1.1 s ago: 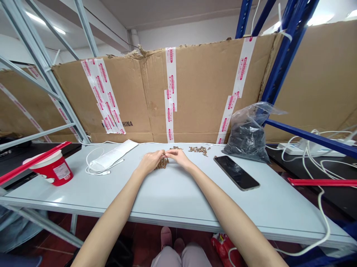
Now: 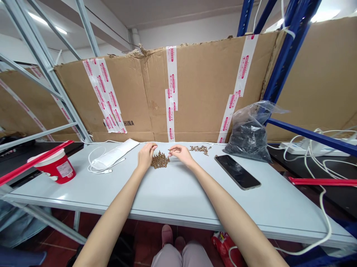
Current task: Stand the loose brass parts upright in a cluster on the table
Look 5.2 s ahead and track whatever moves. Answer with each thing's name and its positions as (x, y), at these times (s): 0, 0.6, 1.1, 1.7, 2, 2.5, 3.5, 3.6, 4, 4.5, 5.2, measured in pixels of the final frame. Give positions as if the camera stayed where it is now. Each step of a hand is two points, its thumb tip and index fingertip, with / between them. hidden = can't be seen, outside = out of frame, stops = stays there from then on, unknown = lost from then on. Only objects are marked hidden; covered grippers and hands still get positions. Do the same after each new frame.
small brass part: (170, 151) (173, 156) (174, 161) (171, 161) (170, 161) (169, 160) hidden hidden hidden hidden hidden
small brass part: hidden hidden hidden hidden hidden hidden hidden hidden hidden (180, 152) (168, 151)
left hand: (156, 147)/(157, 147) (138, 151)/(139, 151) (138, 154)/(138, 154) (140, 154)/(141, 153) (140, 153)/(141, 153) (139, 154)/(141, 151) (140, 154)/(142, 151) (140, 154)/(142, 151) (141, 154)/(142, 151) (142, 153)/(144, 151) (168, 157)/(171, 153)
right hand: (169, 152)/(170, 151) (173, 157)/(174, 156) (175, 163)/(175, 161) (172, 163)/(171, 161) (172, 162)/(171, 160) (172, 161)/(171, 159) (186, 153)/(182, 153) (187, 152)/(182, 152) (186, 153)/(180, 149) (184, 154)/(180, 155) (169, 156)/(168, 151)

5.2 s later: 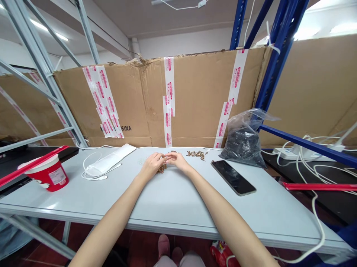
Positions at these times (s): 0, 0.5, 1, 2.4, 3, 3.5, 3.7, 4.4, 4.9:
left hand: (165, 163)/(168, 159) (164, 161)/(164, 160) (163, 162)/(165, 161) (165, 162)/(164, 162) (164, 161)/(164, 163) stops

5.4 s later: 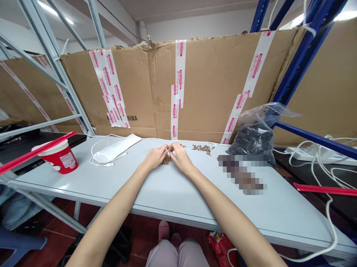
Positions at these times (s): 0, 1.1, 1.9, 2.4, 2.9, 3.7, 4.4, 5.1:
small brass part: (169, 151) (171, 158) (172, 159) (171, 159) (171, 159) hidden hidden hidden
small brass part: hidden hidden hidden hidden hidden (178, 151) (170, 150) (171, 151)
left hand: (168, 150)/(168, 150) (143, 145)/(143, 145) (141, 150)/(142, 150) (142, 150)/(142, 150) (142, 148)/(142, 147) (156, 145)/(157, 142) (168, 153)/(170, 152) (166, 152)/(168, 153)
right hand: (172, 152)/(169, 152) (172, 160)/(172, 159) (173, 162)/(173, 161) (173, 161)/(173, 162) (184, 153)/(182, 148) (180, 152)/(177, 151) (171, 152)/(171, 146) (171, 152)/(172, 146)

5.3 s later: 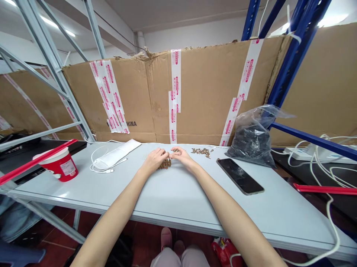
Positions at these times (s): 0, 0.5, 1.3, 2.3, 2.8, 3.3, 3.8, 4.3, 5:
right hand: (170, 156)/(172, 150) (170, 156)/(173, 150) (169, 156)/(168, 158) (168, 152)/(168, 160) (169, 152)/(171, 159) stops

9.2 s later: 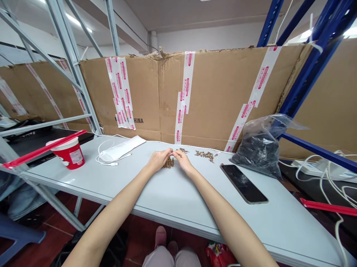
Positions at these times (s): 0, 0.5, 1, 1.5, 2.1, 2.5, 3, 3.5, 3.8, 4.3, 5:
small brass part: (172, 152) (172, 153) (171, 154) (172, 155) (171, 155) (172, 154) (179, 152) (180, 151) (181, 151) (179, 158) (175, 161)
left hand: (171, 154)/(172, 152) (169, 154)/(171, 154) (171, 154)/(169, 158) (171, 153)/(168, 158) (169, 155)/(168, 157) (172, 155)/(170, 156) (154, 143)/(155, 144) (143, 150)/(142, 151) (143, 151)/(144, 152) (146, 150)/(144, 148) (145, 148)/(146, 147)
right hand: (173, 152)/(170, 155) (170, 153)/(169, 157) (170, 153)/(170, 158) (172, 154)/(170, 156) (171, 155)/(170, 159) (172, 154)/(171, 157) (180, 152)/(181, 150) (179, 153)/(180, 152) (181, 152)/(181, 152) (181, 157)/(180, 157) (177, 160)/(176, 160)

